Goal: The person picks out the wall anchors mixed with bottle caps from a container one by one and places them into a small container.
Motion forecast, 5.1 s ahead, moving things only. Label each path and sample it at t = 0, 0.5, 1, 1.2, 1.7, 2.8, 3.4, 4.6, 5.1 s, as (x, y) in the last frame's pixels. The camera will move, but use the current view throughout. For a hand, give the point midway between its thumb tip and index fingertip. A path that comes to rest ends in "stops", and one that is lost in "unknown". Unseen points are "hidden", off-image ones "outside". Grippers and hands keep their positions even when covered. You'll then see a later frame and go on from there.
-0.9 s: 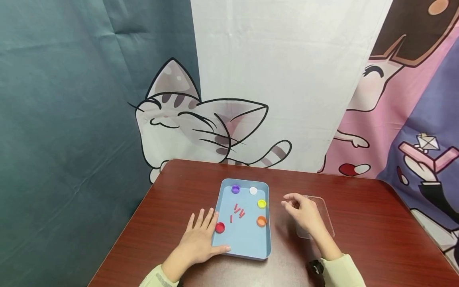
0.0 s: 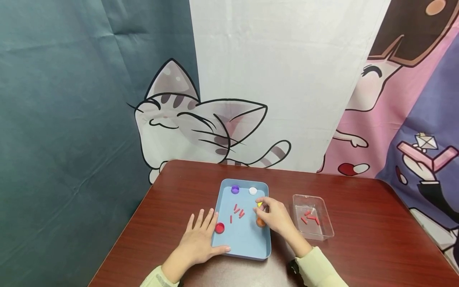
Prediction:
red wall anchor: (242, 214) (242, 214) (242, 214) (242, 214) (242, 214) (242, 215) (244, 212) (278, 207) (299, 204)
right hand: (255, 208) (246, 210) (242, 217) (242, 219) (241, 219) (243, 219) (246, 216) (279, 212) (300, 209)

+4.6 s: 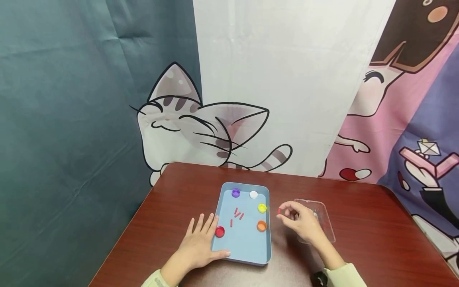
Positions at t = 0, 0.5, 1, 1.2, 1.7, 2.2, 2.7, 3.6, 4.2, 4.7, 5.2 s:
red wall anchor: (279, 211) (300, 209) (307, 204) (307, 204) (304, 216) stops
right hand: (279, 216) (301, 213) (307, 210) (308, 208) (306, 204) (287, 203) (272, 204) (252, 210) (244, 214) (242, 218) (241, 221)

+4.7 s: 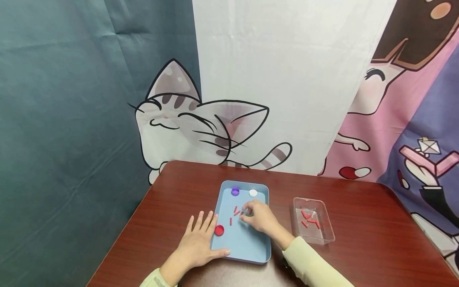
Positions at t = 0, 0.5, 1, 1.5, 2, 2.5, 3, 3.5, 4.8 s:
red wall anchor: (241, 214) (241, 214) (241, 215) (241, 214) (241, 214) (242, 211) (253, 209) (272, 206) (305, 206)
right hand: (241, 217) (241, 220) (240, 220) (240, 219) (241, 219) (241, 219) (252, 214) (273, 211) (305, 210)

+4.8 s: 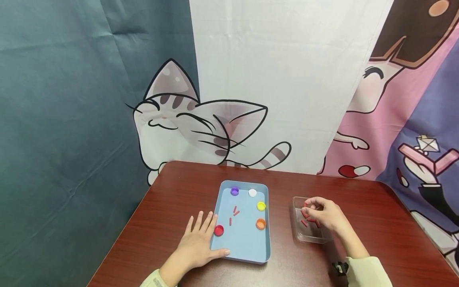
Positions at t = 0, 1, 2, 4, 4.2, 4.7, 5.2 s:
red wall anchor: (304, 205) hidden (298, 219) stops
red wall anchor: (230, 222) (230, 222) (230, 222) (230, 222) (230, 222) (235, 216) (257, 210)
right hand: (305, 209) (288, 204) (250, 208) (229, 226) (229, 226) (237, 221) (256, 215)

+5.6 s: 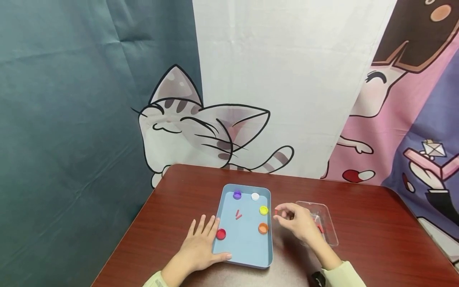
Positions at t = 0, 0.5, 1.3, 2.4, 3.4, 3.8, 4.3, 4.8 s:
red wall anchor: (276, 212) (301, 213) (320, 218) hidden (319, 237) stops
right hand: (276, 217) (301, 217) (320, 223) (283, 213) (244, 218) (239, 222) stops

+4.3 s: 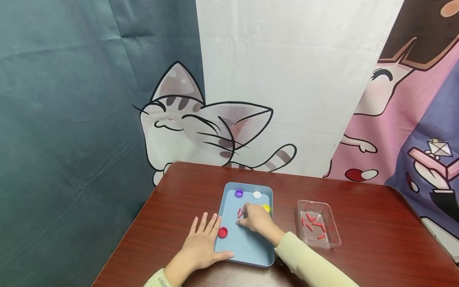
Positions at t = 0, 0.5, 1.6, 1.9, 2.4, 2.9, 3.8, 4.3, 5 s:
red wall anchor: (240, 215) (240, 215) (259, 215) (269, 215) (287, 216) (307, 216) (322, 217) (317, 233) (317, 233)
right hand: (239, 221) (238, 220) (257, 221) (267, 219) (287, 220) (307, 220) (322, 220) (314, 217) (275, 212)

